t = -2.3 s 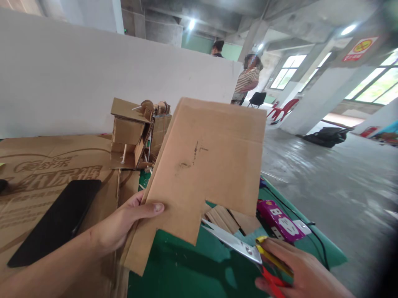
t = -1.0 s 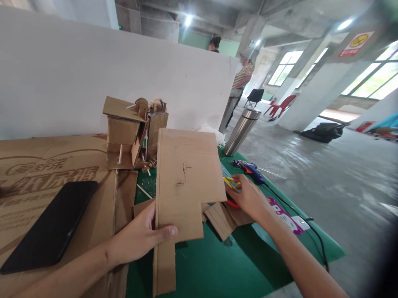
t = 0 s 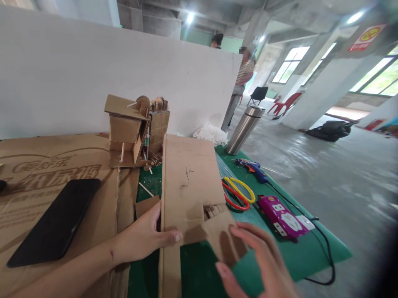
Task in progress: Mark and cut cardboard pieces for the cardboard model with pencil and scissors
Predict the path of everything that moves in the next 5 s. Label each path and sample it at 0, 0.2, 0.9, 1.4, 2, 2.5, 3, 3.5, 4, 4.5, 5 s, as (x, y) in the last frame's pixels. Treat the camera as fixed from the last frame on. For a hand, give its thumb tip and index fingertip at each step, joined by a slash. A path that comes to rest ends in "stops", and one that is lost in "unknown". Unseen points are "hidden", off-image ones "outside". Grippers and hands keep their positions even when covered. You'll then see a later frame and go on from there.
large notched cardboard sheet: (188, 186) (188, 183) (188, 179) (188, 179) (187, 180) (187, 180) (187, 180) (187, 181) (183, 190) (180, 186) (180, 186)
red and yellow scissors: (231, 189) (231, 189) (231, 189) (231, 189) (231, 189) (231, 189) (231, 189) (231, 189) (231, 189) (231, 189) (223, 184)
small cardboard square: (225, 238) (190, 220) (192, 224) (190, 223) (190, 223) (191, 223) (191, 223) (190, 223) (207, 219) (201, 229) (174, 229)
left hand: (185, 233)/(186, 201) (183, 230)/(185, 203) (181, 225)/(183, 201) (182, 226)/(181, 202) (182, 225)/(182, 201) (182, 225)/(181, 202) (172, 207)/(181, 196) (177, 215)/(183, 199) (178, 214)/(180, 197) (186, 259)/(182, 197) (173, 251)/(179, 197)
right hand: (226, 258)/(230, 231) (186, 242)/(196, 220) (202, 229)/(201, 216) (201, 227)/(199, 219) (200, 226)/(199, 220) (200, 227)/(199, 219) (201, 226)/(200, 220) (200, 226)/(199, 219) (215, 225)/(213, 227) (206, 237)/(198, 231) (228, 197)/(226, 192)

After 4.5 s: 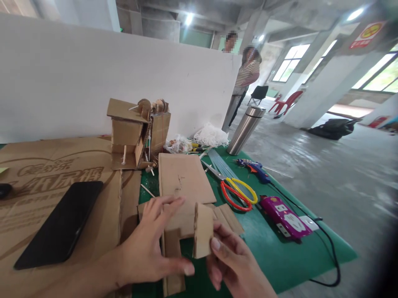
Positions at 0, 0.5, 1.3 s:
red and yellow scissors: (229, 186) (225, 185) (261, 184)
small cardboard square: (203, 231) (178, 231) (179, 220)
left hand: (189, 260)/(184, 198) (176, 253)/(181, 199) (181, 235)/(178, 197)
right hand: (209, 238)/(201, 232) (230, 198)/(228, 193) (247, 186)/(253, 198)

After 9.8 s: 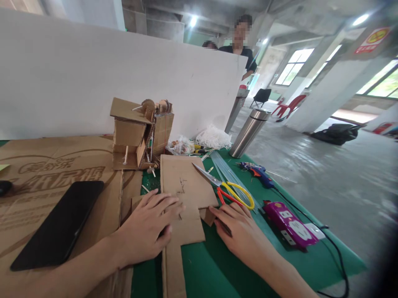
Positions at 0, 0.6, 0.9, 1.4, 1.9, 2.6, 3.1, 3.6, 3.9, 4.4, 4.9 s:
left hand: (165, 225)/(187, 211) (167, 225)/(186, 208) (168, 226)/(186, 208) (168, 221)/(182, 212) (168, 214)/(178, 218) (168, 214)/(177, 217) (168, 215)/(172, 221) (169, 211)/(174, 217) (170, 211)/(175, 216) (174, 211)/(183, 209) (173, 208)/(173, 218)
right hand: (218, 220)/(207, 211) (206, 221)/(200, 224) (203, 217)/(201, 224) (201, 207)/(199, 215) (186, 187)/(184, 189) (199, 216)/(195, 221) (203, 229)/(189, 227) (181, 210)/(184, 217) (175, 208)/(180, 215) (178, 205)/(181, 207) (175, 210)/(172, 212)

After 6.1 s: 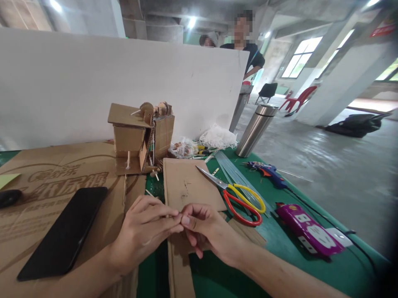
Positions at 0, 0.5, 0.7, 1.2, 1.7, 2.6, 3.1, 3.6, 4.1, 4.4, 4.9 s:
left hand: (179, 223)/(182, 225) (178, 224)/(175, 230) (177, 226)/(174, 230) (181, 244)/(192, 238) (188, 240)/(195, 228) (181, 226)/(180, 217) (169, 210)/(173, 220) (172, 206)/(173, 221) (164, 210)/(176, 219) stops
right hand: (180, 216)/(183, 225) (177, 226)/(174, 232) (178, 233)/(172, 235) (187, 253)/(189, 247) (184, 242)/(181, 240) (197, 187)/(193, 194) (176, 141)/(177, 137) (176, 141)/(177, 138) (204, 270)/(199, 265) (200, 297)/(193, 269) outside/(186, 267)

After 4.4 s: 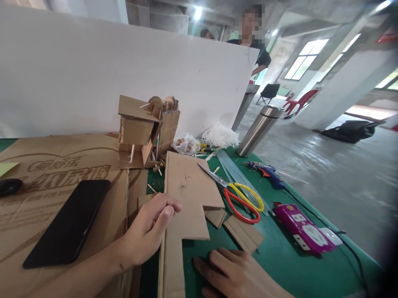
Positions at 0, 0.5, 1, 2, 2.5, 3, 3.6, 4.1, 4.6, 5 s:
large notched cardboard sheet: (189, 195) (189, 195) (189, 195) (197, 199) (191, 202) (184, 200) stops
left hand: (171, 204)/(179, 214) (172, 204)/(180, 214) (174, 204)/(180, 214) (177, 227)/(193, 218) (174, 240)/(192, 220) (172, 212)/(183, 226) (176, 214)/(184, 224) stops
right hand: (200, 287)/(194, 262) outside/(187, 260) (210, 281)/(199, 257) (206, 280)/(195, 267) (188, 278)/(178, 255) (209, 273)/(200, 275) (193, 184)/(196, 189) (178, 137)/(180, 134) (177, 141)/(179, 138) (180, 137)/(181, 134)

